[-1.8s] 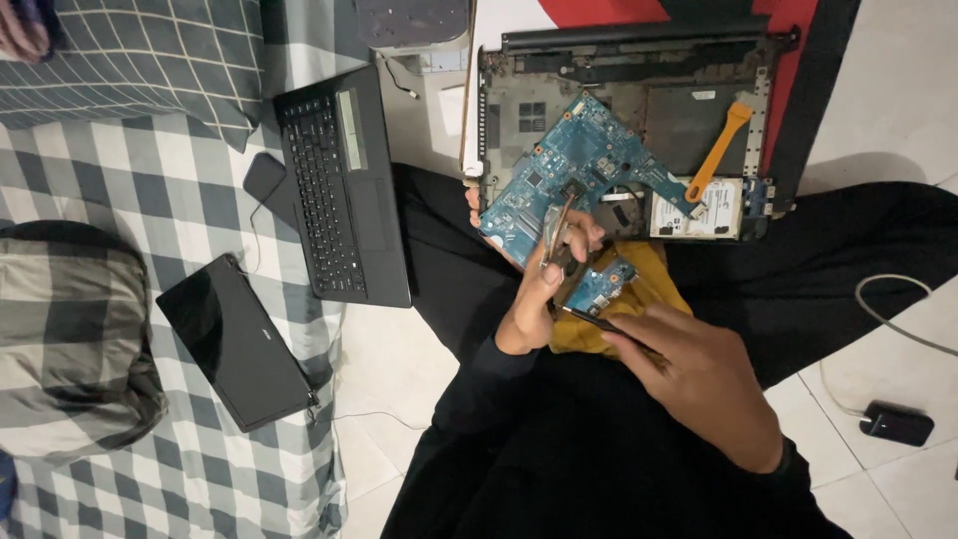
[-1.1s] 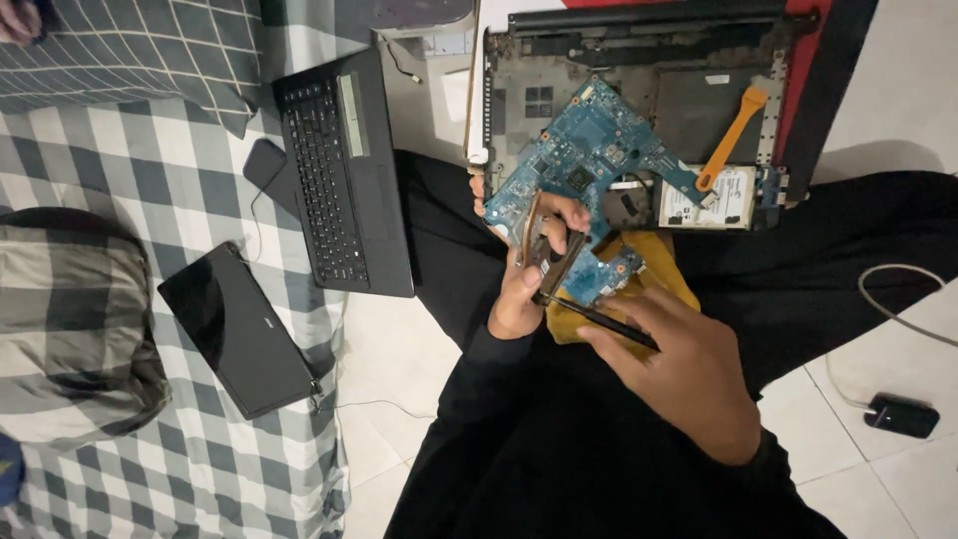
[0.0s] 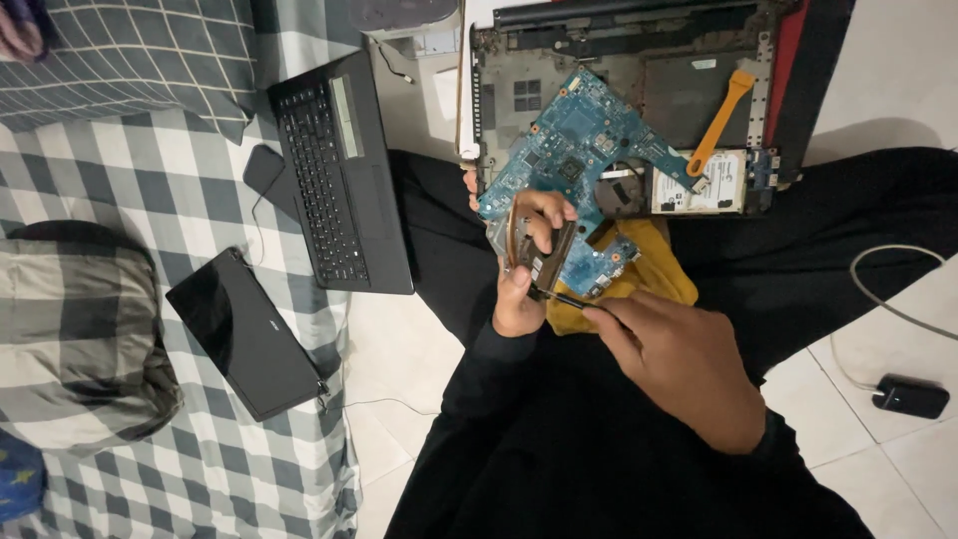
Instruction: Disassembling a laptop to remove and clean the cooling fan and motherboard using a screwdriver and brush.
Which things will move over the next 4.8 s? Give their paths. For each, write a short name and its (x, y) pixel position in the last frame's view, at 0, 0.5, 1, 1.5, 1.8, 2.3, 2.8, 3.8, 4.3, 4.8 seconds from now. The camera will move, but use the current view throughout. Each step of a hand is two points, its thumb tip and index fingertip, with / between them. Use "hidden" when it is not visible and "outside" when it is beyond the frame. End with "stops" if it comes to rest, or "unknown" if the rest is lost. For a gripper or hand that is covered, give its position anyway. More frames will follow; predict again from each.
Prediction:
left hand: (522, 265)/(548, 252) (523, 268)/(551, 255) (518, 264)/(545, 253) (523, 269)/(550, 255) (542, 264)/(544, 254) (545, 254)/(545, 249) (530, 272)/(541, 254) stops
right hand: (593, 320)/(606, 323) (590, 319)/(601, 314) (582, 317)/(592, 306) (585, 316)/(593, 302) (591, 318)/(591, 298) (598, 316)/(590, 303) (592, 318)/(604, 321) (579, 319)/(595, 295) (585, 319)/(596, 309) (590, 307)/(605, 319)

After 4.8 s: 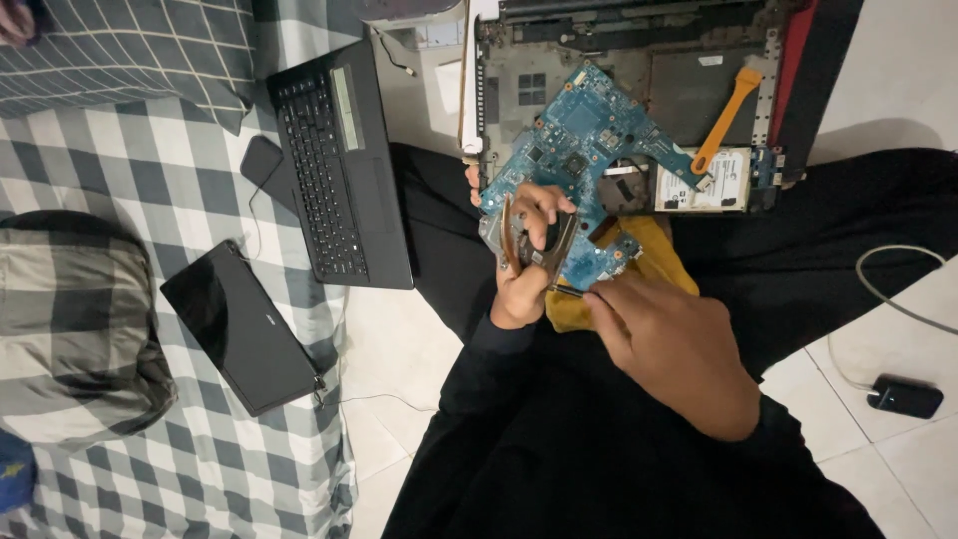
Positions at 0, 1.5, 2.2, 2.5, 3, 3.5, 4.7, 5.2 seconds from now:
cooling fan and heatsink assembly: (545, 252) (538, 238) (551, 244) (557, 247) (571, 255) (573, 258) stops
black screwdriver: (575, 290) (551, 272) (608, 290) (630, 297) (653, 277) (638, 269) (635, 263) (638, 254)
left hand: (534, 262)/(542, 247) (515, 221)/(552, 212) (497, 197)/(527, 213) (502, 202)/(535, 216) (523, 209)/(554, 226) (532, 209)/(563, 225) (540, 212)/(566, 228) (548, 215)/(570, 229)
right hand: (592, 302)/(606, 314) (572, 274)/(554, 265) (593, 273)/(583, 270) (631, 302)/(620, 285) (631, 288)/(610, 285) (606, 275)/(602, 271) (601, 264)/(602, 270) (589, 274)/(680, 207)

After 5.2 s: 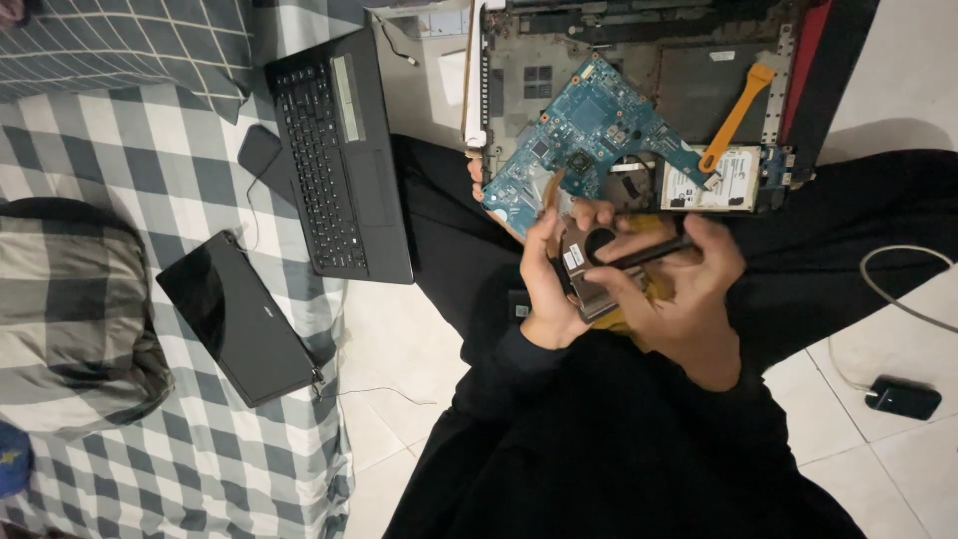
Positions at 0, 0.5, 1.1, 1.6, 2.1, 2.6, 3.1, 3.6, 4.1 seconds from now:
cooling fan and heatsink assembly: (585, 258) (596, 259) (621, 234) (588, 232) (588, 231) (574, 228) (537, 231) (487, 259) (470, 257)
black screwdriver: (647, 255) (640, 257) (665, 266) (638, 268) (634, 259) (621, 243) (626, 231) (604, 278) (585, 279)
left hand: (554, 212)/(576, 227) (555, 214)/(583, 232) (564, 176)/(605, 200) (519, 192)/(563, 201) (514, 198)/(559, 209) (497, 206)/(540, 210) (477, 220)/(512, 214) (469, 288)/(513, 243) (464, 298)/(503, 240)
right hand: (596, 273)/(693, 208) (676, 242)/(688, 220) (730, 248)/(665, 202) (672, 236)/(669, 192) (654, 212)/(672, 179) (630, 212)/(667, 147) (649, 206)/(673, 150) (610, 281)/(605, 275) (584, 298)/(579, 276)

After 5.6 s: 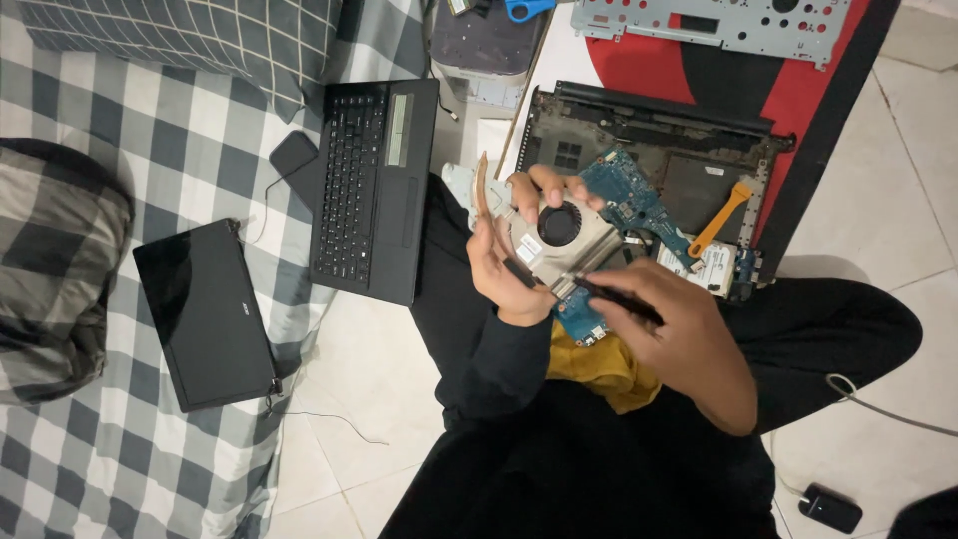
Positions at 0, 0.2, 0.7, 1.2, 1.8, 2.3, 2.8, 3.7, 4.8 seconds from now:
cooling fan and heatsink assembly: (555, 238) (575, 241) (685, 250) (670, 286) (673, 285) (665, 272) (667, 274) (718, 250) (670, 259)
black screwdriver: (621, 299) (694, 270) (756, 282) (732, 358) (737, 366) (710, 348) (708, 345) (778, 309) (718, 293)
left hand: (485, 218)/(532, 224) (496, 203)/(557, 207) (613, 236)/(612, 191) (648, 258)/(655, 261) (634, 260)/(639, 261) (634, 244)/(640, 242) (635, 242)/(639, 237) (497, 188)/(485, 192) (489, 128)/(489, 126)
right hand: (595, 303)/(592, 278) (644, 262)/(653, 250) (697, 272)/(687, 274) (662, 317)/(668, 326) (661, 312)/(675, 324) (649, 292)/(679, 276) (651, 288)/(681, 270) (723, 285)/(722, 268) (683, 278)/(679, 290)

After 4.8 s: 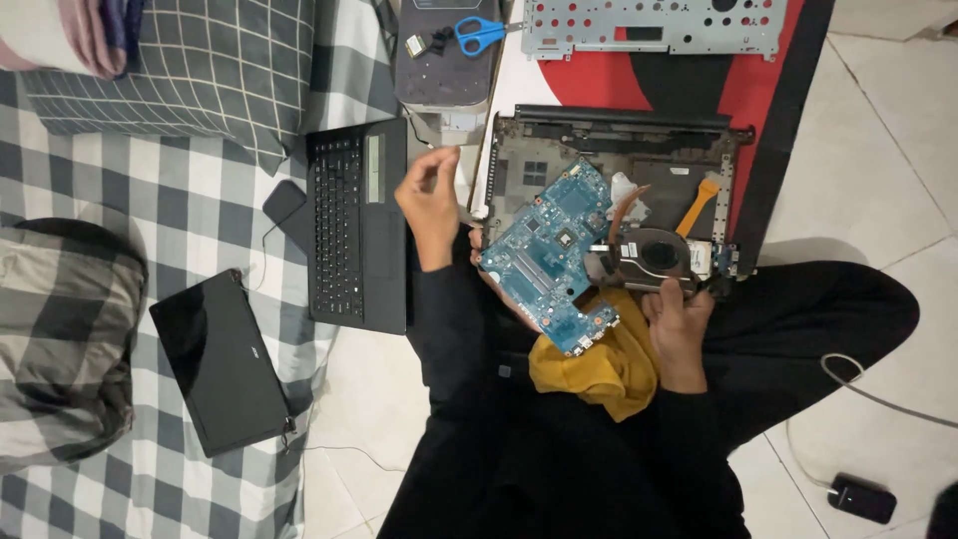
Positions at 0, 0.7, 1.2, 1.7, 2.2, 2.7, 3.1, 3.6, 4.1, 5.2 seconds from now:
cooling fan and heatsink assembly: (653, 258) (652, 254) (650, 253) (652, 253) (651, 253) (658, 255) (661, 260) (644, 268) (615, 283) (598, 276)
left hand: (453, 154)/(453, 152) (455, 81)/(453, 80) (460, 87)/(462, 84) (461, 87)/(464, 85) (457, 86)/(461, 77) (511, 128)/(519, 114) (594, 243)/(607, 210) (603, 269)/(608, 224) (581, 276)/(609, 221) (619, 335)/(624, 248)
right hand: (668, 275)/(665, 287) (667, 273)/(671, 270) (665, 273)/(667, 279) (666, 274)/(668, 289) (666, 273)/(666, 280) (676, 271)/(677, 272) (680, 274)/(682, 286) (655, 283)/(657, 300) (627, 302)/(626, 284) (583, 332)/(632, 262)

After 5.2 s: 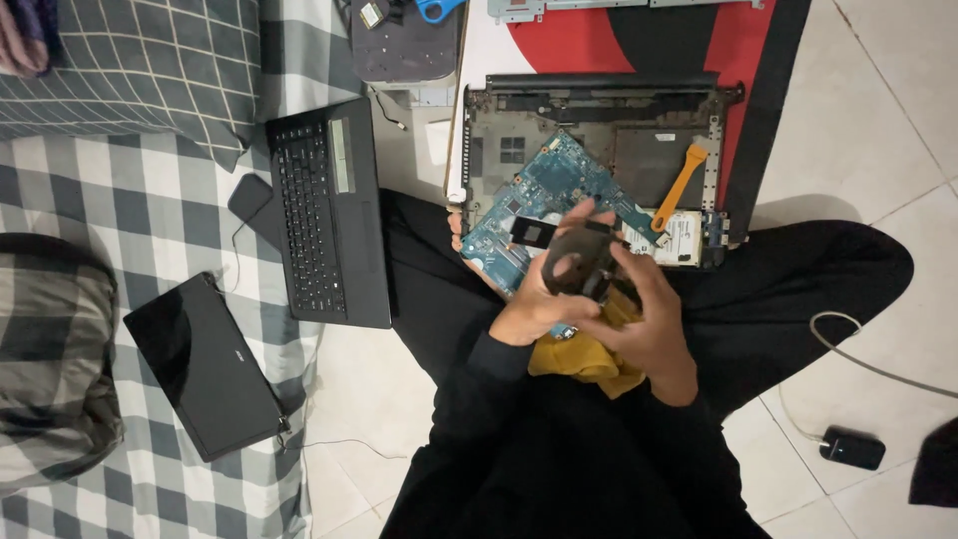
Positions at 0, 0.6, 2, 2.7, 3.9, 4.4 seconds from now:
cooling fan and heatsink assembly: (578, 260) (571, 261) (468, 233) (471, 232) (472, 231) (502, 206)
black screwdriver: hidden hidden (664, 162) (610, 126) (643, 135) hidden
orange cleaning brush: (680, 186) (680, 186) (680, 186) (680, 186) (725, 180) (754, 221)
left hand: (602, 323)/(604, 230) (537, 277)/(540, 191) (478, 235)/(442, 181) (482, 239)/(451, 186) (486, 235)/(448, 182) (519, 209)/(489, 208)
right hand: (566, 318)/(613, 243) (597, 310)/(642, 243) (672, 167)/(669, 153) (636, 127)/(627, 117) (700, 196)/(719, 175) (732, 240)/(746, 214)

